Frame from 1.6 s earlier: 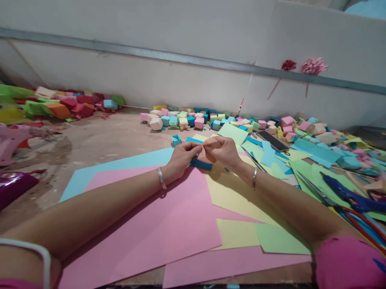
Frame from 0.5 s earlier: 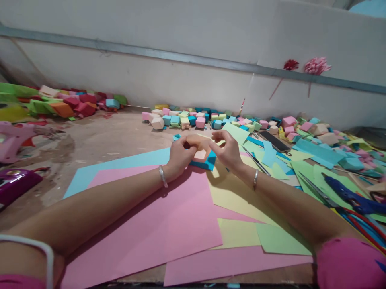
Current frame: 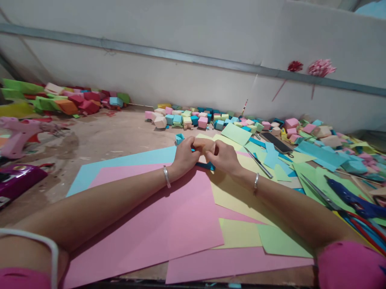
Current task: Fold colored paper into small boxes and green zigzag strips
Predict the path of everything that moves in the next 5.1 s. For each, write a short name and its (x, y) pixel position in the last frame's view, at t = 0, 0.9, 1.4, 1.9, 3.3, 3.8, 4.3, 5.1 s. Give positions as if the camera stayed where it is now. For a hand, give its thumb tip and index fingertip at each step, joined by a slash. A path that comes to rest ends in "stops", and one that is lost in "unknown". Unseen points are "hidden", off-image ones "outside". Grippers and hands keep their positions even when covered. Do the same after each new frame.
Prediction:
left hand: (197, 151)/(199, 150) (206, 151)/(204, 152) (206, 148)/(206, 154) (199, 150)/(204, 151) (200, 152)/(204, 152) (202, 150)/(203, 149) (204, 151)/(204, 143) (209, 158)/(208, 153)
right hand: (211, 153)/(215, 154) (208, 153)/(208, 152) (209, 154)/(208, 155) (215, 151)/(211, 146) (209, 151)/(207, 152) (211, 153)/(204, 152) (210, 154)/(204, 154) (210, 158)/(209, 155)

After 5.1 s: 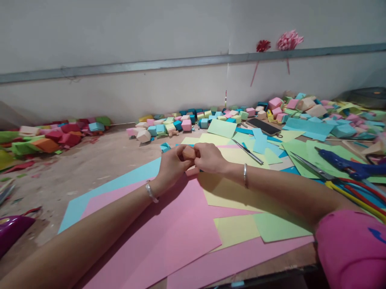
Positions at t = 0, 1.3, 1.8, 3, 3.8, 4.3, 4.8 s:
small peach paper box: (190, 158) (192, 159) (190, 166) (194, 167) (192, 161) (182, 156) (185, 158)
left hand: (194, 162)/(192, 157) (193, 161)/(196, 154) (190, 163)/(191, 162) (191, 164)/(195, 159) (193, 157)/(191, 144) (181, 142)/(195, 159) (187, 144)/(199, 161)
right hand: (197, 161)/(195, 159) (200, 162)/(196, 161) (198, 162)/(193, 161) (197, 165)/(199, 164) (195, 161)/(199, 163) (196, 153)/(195, 158) (196, 152)/(199, 159)

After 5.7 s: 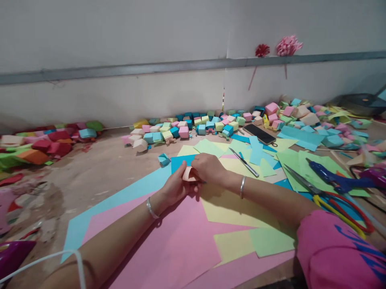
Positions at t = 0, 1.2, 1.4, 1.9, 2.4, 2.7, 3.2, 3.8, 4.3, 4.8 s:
small peach paper box: (190, 174) (191, 148) (194, 138) (157, 189) (159, 186) stops
light green paper sheet: (209, 148) (209, 148) (209, 148) (209, 148) (204, 149) (215, 150) (216, 205) (223, 217) (230, 210) (228, 202)
left hand: (187, 161)/(200, 177) (181, 160)/(190, 163) (209, 210)/(213, 212) (217, 246)/(212, 247) (212, 230)/(206, 237) (204, 184)/(203, 186) (220, 206)/(220, 197) (219, 204)/(216, 204) (217, 202)/(216, 191) (214, 198)/(213, 193)
right hand: (196, 169)/(196, 171) (192, 156)/(194, 159) (195, 146)/(195, 148) (164, 185)/(162, 180) (216, 151)/(214, 151) (229, 154)/(226, 157) (238, 204)/(235, 201) (254, 223)/(250, 224) (254, 219)/(254, 221) (254, 185)/(254, 187)

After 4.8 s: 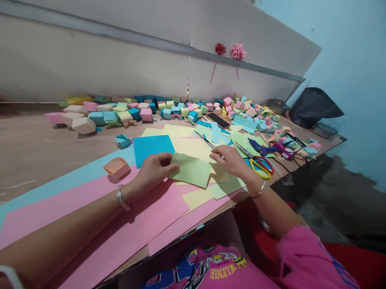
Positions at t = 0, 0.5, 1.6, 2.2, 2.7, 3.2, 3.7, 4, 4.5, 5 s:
light green paper sheet: (192, 169) (189, 169) (184, 169) (178, 191) (181, 201) (193, 171) (194, 174) (194, 173) (196, 171) (196, 169)
silver craft knife: (205, 140) (205, 140) (205, 140) (205, 140) (205, 140) (205, 140) (204, 139) (217, 161) (216, 190) (214, 186)
left hand: (179, 167)/(178, 166) (178, 165)/(176, 166) (176, 157)/(173, 162) (187, 171)/(184, 172) (191, 174)/(184, 178) (188, 181)/(195, 176) (193, 189)/(190, 178) (191, 184)/(190, 178) (193, 182)/(190, 176) (192, 185)/(196, 176)
right hand: (212, 155)/(212, 157) (203, 168)/(201, 164) (200, 160)/(207, 165) (179, 178)/(188, 185) (196, 200)/(205, 213) (200, 174)/(205, 187) (212, 148)/(211, 147) (232, 161)/(225, 161) (240, 201)/(226, 191) (228, 197)/(221, 188)

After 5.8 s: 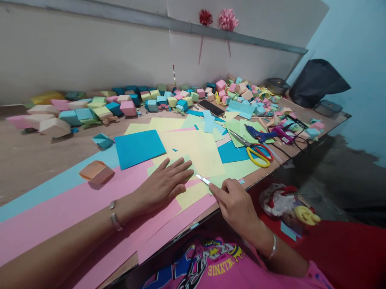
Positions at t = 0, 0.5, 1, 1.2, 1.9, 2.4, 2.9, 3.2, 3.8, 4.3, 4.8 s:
light green paper sheet: (181, 166) (182, 165) (184, 166) (185, 166) (186, 166) (187, 168) (187, 168) (187, 169) (184, 166) (177, 168) (167, 144)
silver craft knife: (206, 181) (207, 180) (206, 171) (205, 171) (204, 186) (200, 168) (195, 161) (201, 148) (207, 151) (207, 151) hidden
left hand: (187, 188)/(195, 173) (186, 188)/(196, 172) (187, 188)/(196, 172) (186, 187)/(194, 171) (181, 178)/(184, 175) (183, 181)/(185, 176) (183, 181)/(185, 177) (184, 181)/(183, 178) (185, 183)/(180, 182) (166, 178)/(163, 185) (153, 154)/(145, 147)
right hand: (219, 193)/(209, 185) (220, 193)/(210, 184) (220, 185)/(209, 176) (224, 186)/(211, 177) (226, 196)/(213, 191) (213, 178)/(204, 173) (208, 169)/(200, 166) (214, 155)/(209, 154) (197, 173)/(196, 177) (187, 167)/(190, 168) (181, 145)/(182, 147)

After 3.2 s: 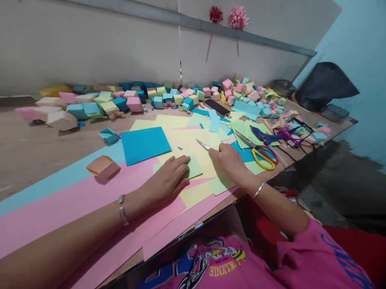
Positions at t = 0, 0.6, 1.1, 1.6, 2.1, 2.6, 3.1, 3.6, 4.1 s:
light green paper sheet: (192, 167) (190, 164) (182, 166) (174, 141) (175, 156) (178, 166) stops
silver craft knife: (206, 147) (197, 141) stops
left hand: (189, 179)/(188, 176) (190, 181)/(185, 179) (171, 176)/(169, 182) (160, 151)/(153, 144) (161, 150)/(159, 153) (165, 160)/(167, 155) (165, 158)/(167, 162) (164, 162)/(166, 167) (164, 161)/(166, 167)
right hand: (219, 154)/(214, 153) (201, 171)/(200, 176) (192, 165)/(194, 166) (188, 143)/(188, 145) (184, 150)/(189, 150) (186, 155)/(187, 157) (190, 151)/(190, 157) (195, 150)/(194, 157) (194, 152)/(196, 158)

